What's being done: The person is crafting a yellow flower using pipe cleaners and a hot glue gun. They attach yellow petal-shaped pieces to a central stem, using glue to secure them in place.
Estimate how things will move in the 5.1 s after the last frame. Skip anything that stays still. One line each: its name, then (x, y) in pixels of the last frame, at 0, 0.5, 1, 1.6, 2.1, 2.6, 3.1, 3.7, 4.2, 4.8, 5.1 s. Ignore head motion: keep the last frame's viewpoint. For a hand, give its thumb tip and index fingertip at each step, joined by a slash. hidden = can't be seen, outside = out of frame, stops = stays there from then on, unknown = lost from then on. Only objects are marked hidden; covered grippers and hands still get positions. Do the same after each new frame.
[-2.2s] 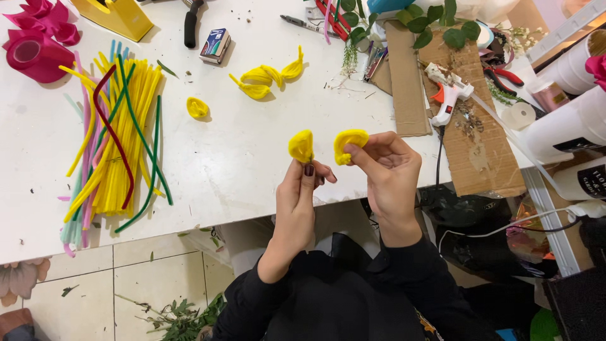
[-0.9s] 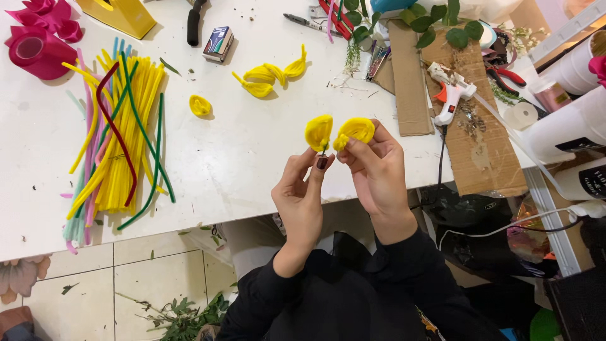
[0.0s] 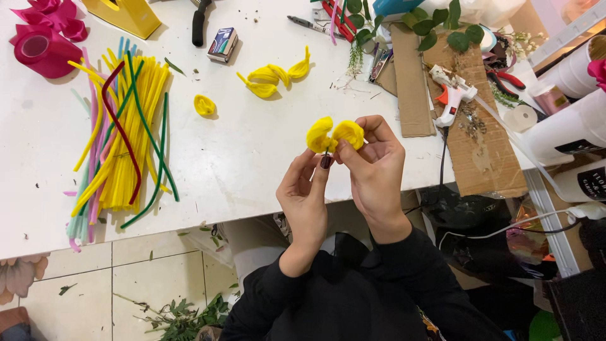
yellow pipe-cleaner flower on wire stem: (319, 135) (322, 138) (325, 138) (327, 133) (332, 103) (345, 90) (347, 94) (352, 101) (356, 103) (353, 107) (353, 112)
yellow pipe-cleaner petal: (347, 134) (347, 133) (346, 132) (347, 126) (355, 99) (369, 84) (373, 89) (379, 97) stops
left hand: (325, 164)/(315, 147) (326, 164)/(318, 146) (332, 165)/(320, 146) (336, 164)/(323, 146) (335, 145)/(325, 124) (345, 138)/(335, 115) (345, 144)/(334, 120) (349, 146)/(337, 125) (348, 145)/(343, 135) (343, 149)/(340, 136) (344, 152)/(342, 140)
right hand: (341, 140)/(353, 126) (336, 144)/(350, 135) (334, 146)/(349, 133) (339, 142)/(351, 124) (366, 100)/(369, 87) (384, 78)/(388, 76) (370, 117)/(391, 84) (368, 125)/(389, 98) (367, 128)/(387, 108) (353, 140)/(399, 96) (330, 142)/(397, 101)

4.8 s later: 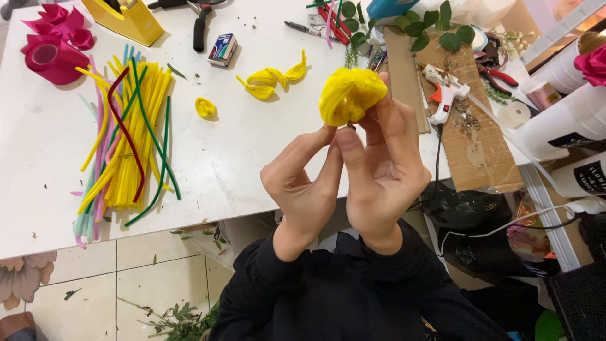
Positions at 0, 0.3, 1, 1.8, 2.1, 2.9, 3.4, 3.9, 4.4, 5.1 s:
yellow pipe-cleaner flower on wire stem: (344, 99) (343, 104) (349, 94) (328, 115) (319, 124) (317, 130) (319, 131) (319, 129) (313, 125) (310, 124)
left hand: (337, 141)/(332, 127) (336, 143)/(334, 130) (335, 144)/(338, 128) (331, 140)/(327, 76) (323, 143)/(328, 87) (320, 144)/(330, 103) (323, 145)/(333, 104) (320, 142)/(334, 105) (313, 129)/(333, 85) (298, 114)/(319, 78)
right hand: (344, 129)/(385, 86) (322, 132)/(382, 90) (331, 120)/(364, 81) (333, 144)/(339, 106) (325, 151)/(328, 114) (320, 156)/(323, 125) (322, 158)/(329, 122) (320, 156)/(328, 121) (318, 142)/(328, 120) (310, 137)/(325, 111)

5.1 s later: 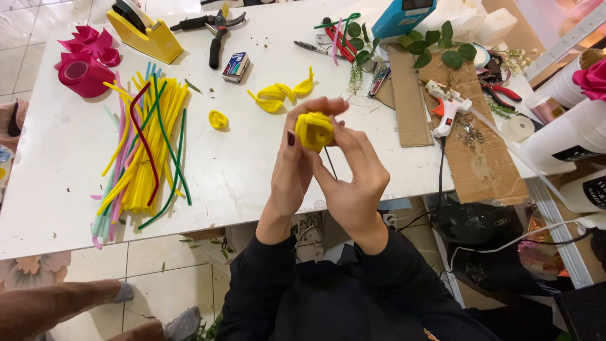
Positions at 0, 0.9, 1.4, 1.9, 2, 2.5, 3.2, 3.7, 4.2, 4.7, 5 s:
yellow pipe-cleaner flower on wire stem: (314, 131) (319, 127) (324, 128) (332, 134) (332, 135) (334, 140) (338, 142) (337, 148) (333, 143) (320, 134) (315, 135)
left hand: (303, 121)/(323, 89) (300, 128)/(321, 100) (302, 138)/(328, 105) (310, 143)/(336, 113) (310, 144)/(336, 115) (311, 145)/(337, 114) (316, 147)/(340, 118) (312, 153)/(335, 124) (307, 152)/(330, 122) (300, 145)/(323, 116) (293, 138)/(317, 111)
right hand: (315, 143)/(328, 119) (325, 144)/(333, 127) (333, 142)/(335, 136) (335, 144)/(338, 139) (334, 144)/(338, 140) (337, 150)/(347, 145) (340, 147)/(343, 146) (339, 148)/(341, 149) (337, 147)/(339, 149) (328, 149)/(334, 141) (353, 148)/(364, 142)

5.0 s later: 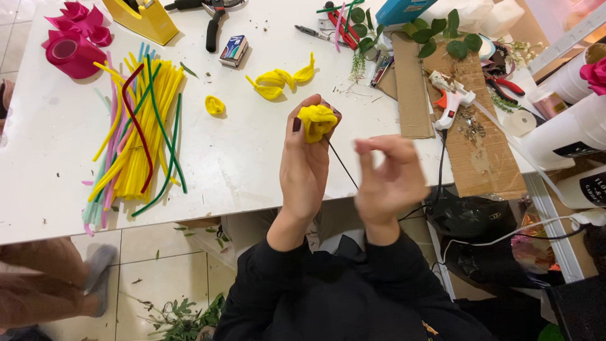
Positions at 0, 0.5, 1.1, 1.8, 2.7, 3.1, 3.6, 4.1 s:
yellow pipe-cleaner flower on wire stem: (316, 123) (297, 142) (298, 142) (311, 145) (323, 151) (318, 141) (314, 136) (333, 131)
left hand: (294, 126)/(319, 98) (278, 143)/(299, 123) (279, 142)/(300, 122) (299, 157)/(310, 124) (309, 165)/(319, 129) (303, 153)/(319, 123) (290, 132)/(321, 109) (328, 153)/(322, 140)
right hand: (355, 138)/(368, 132) (412, 119)/(403, 121) (400, 108)/(395, 105) (318, 158)/(322, 159) (321, 158)/(325, 158) (321, 156)/(325, 153) (324, 163)/(329, 152) (330, 151)/(329, 143)

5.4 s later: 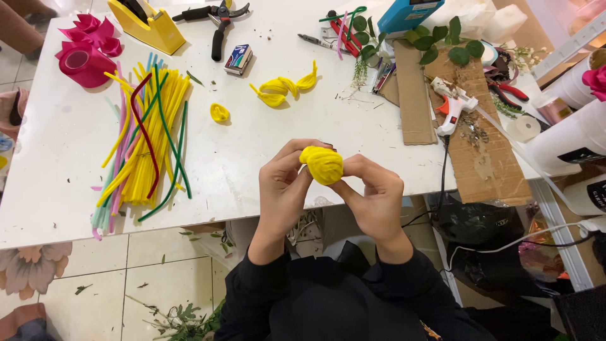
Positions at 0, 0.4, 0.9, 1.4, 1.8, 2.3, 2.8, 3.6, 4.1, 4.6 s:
yellow pipe-cleaner flower on wire stem: (323, 165) (334, 149) (335, 138) (334, 141) (331, 138) (333, 136) (347, 130) (350, 137) (343, 150) (329, 155)
left hand: (323, 159)/(332, 151) (329, 158)/(332, 148) (318, 150)/(312, 110) (323, 148)/(319, 124) (322, 145)/(317, 128) (322, 145)/(319, 125) (339, 150)/(336, 133) (335, 167)/(324, 124) (335, 163)/(332, 136) (342, 182)/(330, 126)
right hand: (325, 178)/(327, 170) (327, 170)/(329, 160) (333, 163)/(331, 160) (336, 141)/(342, 123) (332, 139)/(338, 125) (338, 139)/(340, 125) (352, 129)/(361, 120) (347, 158)/(351, 126) (352, 163)/(342, 144) (339, 174)/(341, 144)

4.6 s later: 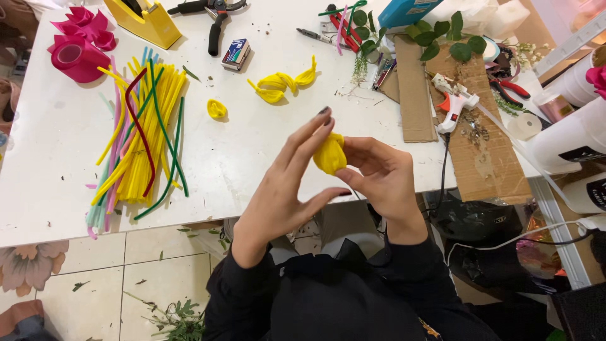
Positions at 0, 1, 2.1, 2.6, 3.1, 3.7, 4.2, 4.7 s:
yellow pipe-cleaner flower on wire stem: (329, 153) (333, 166) (330, 151) (300, 149) (298, 164) (295, 145) (242, 155) (179, 159)
left hand: (342, 182)/(330, 125) (327, 177)/(330, 149) (311, 199)/(304, 119) (288, 149)/(304, 130) (281, 153)/(299, 134) (279, 136)/(297, 125) (212, 155)/(240, 130) (161, 161)/(171, 143)
right hand: (339, 173)/(342, 142) (326, 184)/(345, 149) (317, 169)/(347, 141) (309, 168)/(319, 151) (302, 186)/(317, 172) (300, 174)/(308, 162) (265, 168)/(264, 161) (219, 112)/(212, 97)

